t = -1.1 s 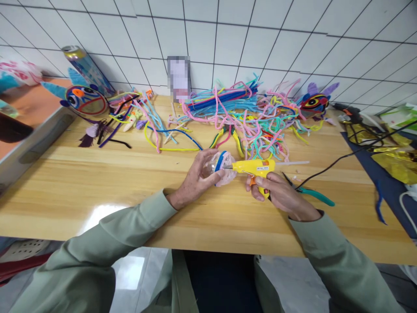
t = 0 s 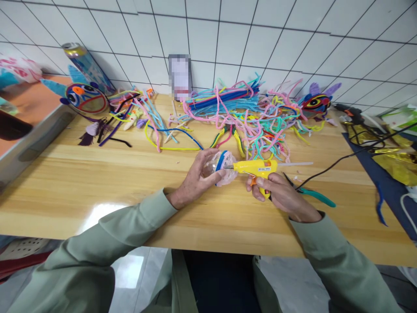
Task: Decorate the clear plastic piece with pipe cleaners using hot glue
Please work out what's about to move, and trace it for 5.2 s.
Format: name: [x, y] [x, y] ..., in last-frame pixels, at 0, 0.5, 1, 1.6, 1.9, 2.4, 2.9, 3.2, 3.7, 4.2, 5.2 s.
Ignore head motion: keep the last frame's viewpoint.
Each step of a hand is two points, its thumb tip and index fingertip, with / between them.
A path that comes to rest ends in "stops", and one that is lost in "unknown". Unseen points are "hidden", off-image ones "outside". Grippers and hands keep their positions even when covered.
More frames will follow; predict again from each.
right hand: [254, 178]/[259, 196] [253, 176]/[249, 187] [259, 178]/[265, 196] [256, 180]/[254, 189] stops

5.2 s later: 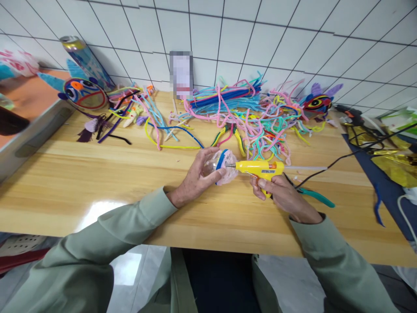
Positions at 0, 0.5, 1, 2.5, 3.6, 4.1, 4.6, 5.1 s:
yellow hot glue gun: [262, 170] [262, 170] [263, 169] [330, 154] [329, 164] stops
teal-handled pliers: [305, 191] [305, 191] [305, 191] [305, 191] [305, 191] [299, 197] [270, 192] [251, 183]
right hand: [256, 179]/[253, 187] [257, 179]/[253, 187] [256, 180]/[251, 185] [314, 165]/[310, 166] [309, 174]/[311, 176] [291, 203]/[295, 187] [267, 186]/[262, 176] [252, 183]/[247, 176]

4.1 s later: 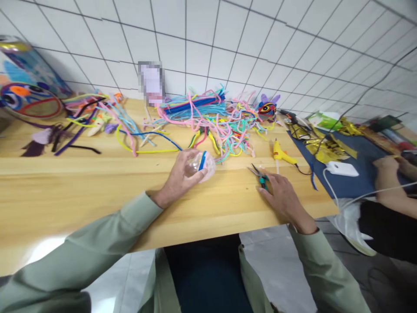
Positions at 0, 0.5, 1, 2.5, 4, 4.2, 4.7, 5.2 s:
teal-handled pliers: [262, 179] [238, 173] [224, 171] [223, 174] stops
right hand: [259, 187]/[261, 174] [238, 174]/[233, 166] [227, 174]/[222, 169] [224, 177]/[219, 170] stops

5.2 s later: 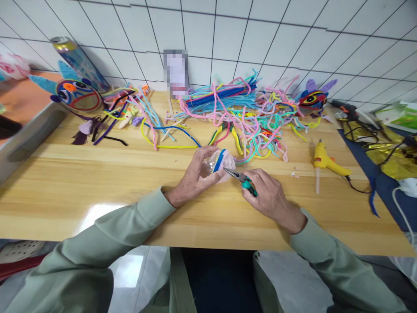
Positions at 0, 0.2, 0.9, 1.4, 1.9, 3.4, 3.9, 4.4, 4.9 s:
clear plastic piece with blue and pink pipe cleaners: [220, 164] [220, 163] [221, 164] [221, 164] [221, 164] [215, 164] [213, 160] [217, 158] [220, 159]
teal-handled pliers: [246, 183] [246, 182] [246, 182] [246, 182] [249, 183] [263, 186] stops
left hand: [222, 172]/[218, 150] [222, 172]/[219, 150] [222, 172]/[220, 151] [222, 172]/[219, 151] [222, 172]/[219, 152] [214, 169]/[211, 146] [205, 158]/[203, 143] [203, 154]/[202, 154] [212, 162]/[210, 147]
right hand: [246, 185]/[240, 176] [245, 185]/[240, 175] [246, 186]/[239, 176] [246, 186]/[239, 176] [248, 186]/[241, 174] [287, 146]/[288, 155] [330, 133]/[318, 136] [312, 151]/[302, 155] [245, 164]/[253, 139]

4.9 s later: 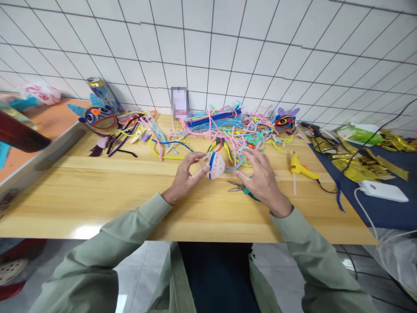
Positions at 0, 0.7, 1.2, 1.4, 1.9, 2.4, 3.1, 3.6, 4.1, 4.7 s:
left hand: [208, 167]/[206, 156] [213, 176]/[209, 155] [214, 176]/[211, 152] [215, 174]/[212, 153] [215, 175]/[213, 154] [216, 171]/[212, 153] [214, 171]/[213, 155] stops
right hand: [234, 169]/[238, 150] [211, 168]/[208, 166] [211, 168]/[209, 168] [214, 165]/[215, 166] [216, 164]/[219, 162] [216, 166]/[219, 162] [217, 165]/[215, 162] [219, 166]/[213, 163] [218, 171]/[209, 165] [218, 173]/[208, 167]

